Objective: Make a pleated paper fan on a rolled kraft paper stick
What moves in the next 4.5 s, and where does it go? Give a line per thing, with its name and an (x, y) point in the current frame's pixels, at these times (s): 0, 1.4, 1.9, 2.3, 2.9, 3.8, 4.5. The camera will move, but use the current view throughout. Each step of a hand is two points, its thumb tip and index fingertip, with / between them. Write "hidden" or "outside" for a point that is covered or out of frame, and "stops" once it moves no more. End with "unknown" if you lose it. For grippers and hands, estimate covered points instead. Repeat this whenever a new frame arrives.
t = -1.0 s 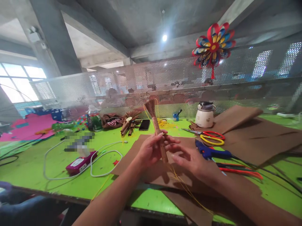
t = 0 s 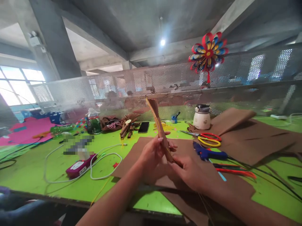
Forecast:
pleated brown paper fan on rolled stick with yellow string: (161, 130) (169, 130) (164, 127) (164, 130) (165, 130) (175, 134) (172, 132)
left hand: (163, 140)/(170, 135) (170, 142)/(175, 145) (165, 138)/(169, 142) (166, 139)/(169, 144) (169, 140)/(169, 147) (172, 149)/(172, 152) (171, 150)/(173, 148)
right hand: (171, 163)/(171, 170) (177, 108)/(180, 113) (172, 133)/(173, 136) (168, 137)/(170, 140) (170, 139)/(168, 141) (179, 114)/(185, 119) (171, 145)/(168, 147)

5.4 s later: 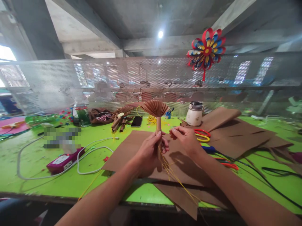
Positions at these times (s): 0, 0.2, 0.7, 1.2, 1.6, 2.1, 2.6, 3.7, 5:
pleated brown paper fan on rolled stick with yellow string: (159, 126) (154, 122) (148, 122) (148, 122) (148, 120) (149, 121) (154, 124) (146, 120) (144, 128)
left hand: (162, 133)/(166, 135) (158, 130)/(161, 132) (153, 126)/(155, 129) (153, 126)/(156, 128) (152, 127)/(156, 128) (152, 128)/(157, 126) (155, 128)/(162, 127) (150, 123)/(154, 122) (145, 139)/(145, 137)
right hand: (172, 129)/(170, 133) (167, 133)/(166, 140) (157, 158)/(160, 165) (162, 143)/(164, 151) (156, 155)/(157, 157) (158, 152)/(160, 155) (159, 150)/(162, 153) (156, 157)/(150, 153) (175, 175)/(169, 174)

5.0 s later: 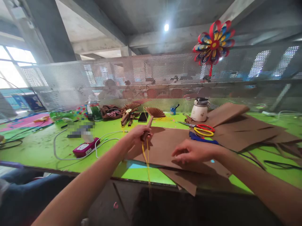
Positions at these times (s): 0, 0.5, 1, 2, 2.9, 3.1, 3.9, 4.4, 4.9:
pleated brown paper fan on rolled stick with yellow string: (150, 122) hidden hidden (145, 134) stops
large kraft paper sheets: (168, 147) (168, 147) (168, 147) (168, 147) (168, 147) (168, 147) (164, 144) stops
small kraft paper offcut with curved edge: hidden hidden hidden hidden (217, 162) (217, 162) (217, 162) (197, 171) (193, 167)
right hand: (177, 160)/(172, 160) (169, 152)/(167, 154) (171, 151)/(168, 152) (173, 147)/(173, 151) (187, 143)/(185, 145) (197, 149)/(194, 150) (219, 185)/(216, 183) (221, 188)/(212, 175) (200, 185)/(190, 178)

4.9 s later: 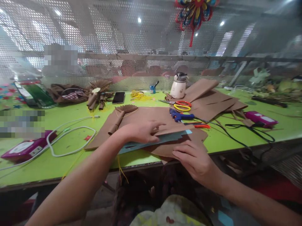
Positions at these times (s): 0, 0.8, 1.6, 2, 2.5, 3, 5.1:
large kraft paper sheets: (142, 125) (139, 119) (136, 118) (137, 117) (141, 122) (142, 124) (144, 126)
small kraft paper offcut with curved edge: (175, 144) (173, 141) (170, 138) (169, 134) (177, 133) (182, 137) (186, 135)
left hand: (158, 140)/(167, 126) (150, 123)/(158, 113) (152, 121)/(156, 119) (152, 120)/(157, 118) (158, 132)/(164, 125) (162, 135)/(167, 128) (174, 134)/(169, 137)
right hand: (180, 158)/(171, 155) (183, 160)/(175, 156) (183, 148)/(174, 147) (187, 134)/(181, 136) (186, 125)/(184, 127) (192, 127)/(188, 125) (198, 131)/(196, 135)

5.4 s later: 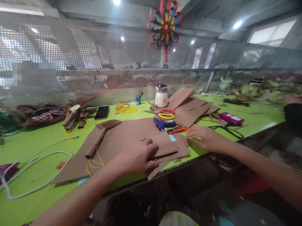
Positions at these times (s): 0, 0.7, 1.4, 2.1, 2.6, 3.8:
large kraft paper sheets: (126, 144) (126, 145) (129, 136) (132, 132) (134, 135) (132, 145)
left hand: (158, 164)/(153, 157) (149, 163)/(148, 160) (135, 145)/(133, 149) (88, 155)/(92, 153) (80, 163)/(86, 156) (15, 187)/(25, 177)

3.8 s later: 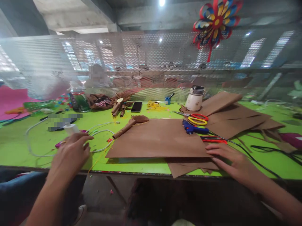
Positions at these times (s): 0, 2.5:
large kraft paper sheets: (159, 139) (165, 117)
left hand: (91, 143)/(94, 139) (110, 130)/(112, 127)
right hand: (213, 159)/(207, 155) (205, 125)/(205, 128)

